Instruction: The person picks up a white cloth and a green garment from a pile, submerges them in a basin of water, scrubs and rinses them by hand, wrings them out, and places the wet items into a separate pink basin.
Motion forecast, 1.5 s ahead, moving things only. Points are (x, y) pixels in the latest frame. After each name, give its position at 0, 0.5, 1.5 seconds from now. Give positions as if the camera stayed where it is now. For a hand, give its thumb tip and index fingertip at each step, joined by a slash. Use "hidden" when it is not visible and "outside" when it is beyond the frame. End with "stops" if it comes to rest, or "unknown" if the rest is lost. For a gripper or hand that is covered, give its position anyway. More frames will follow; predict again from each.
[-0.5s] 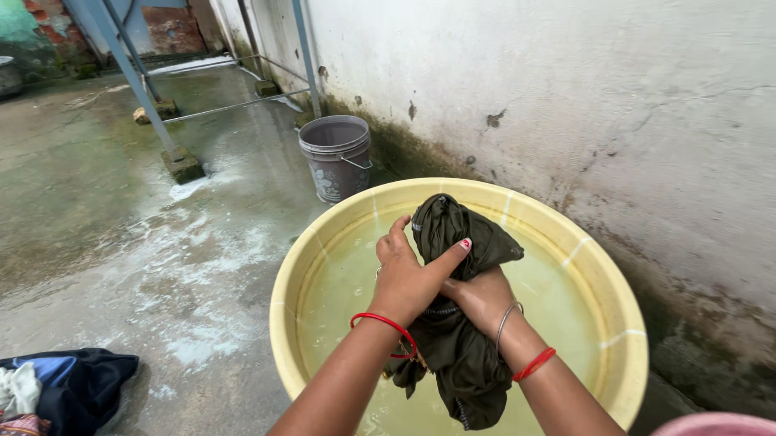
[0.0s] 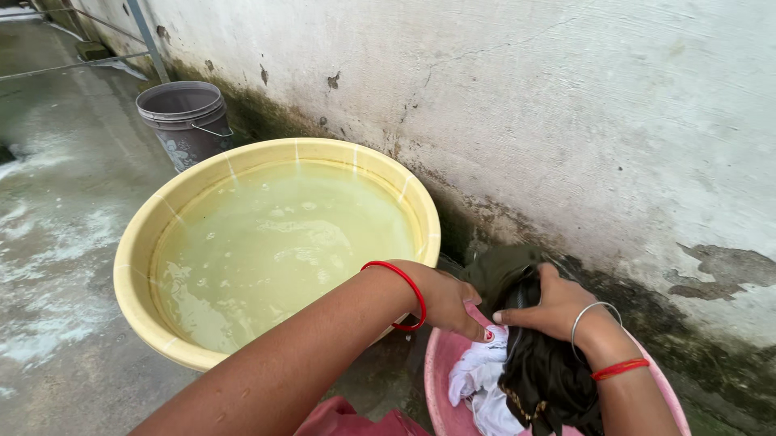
dark olive green garment: (542, 357) (471, 419) hidden
left hand: (487, 346)/(471, 300) (324, 323)/(318, 273) outside
right hand: (502, 317)/(544, 267) (322, 292)/(321, 257) outside

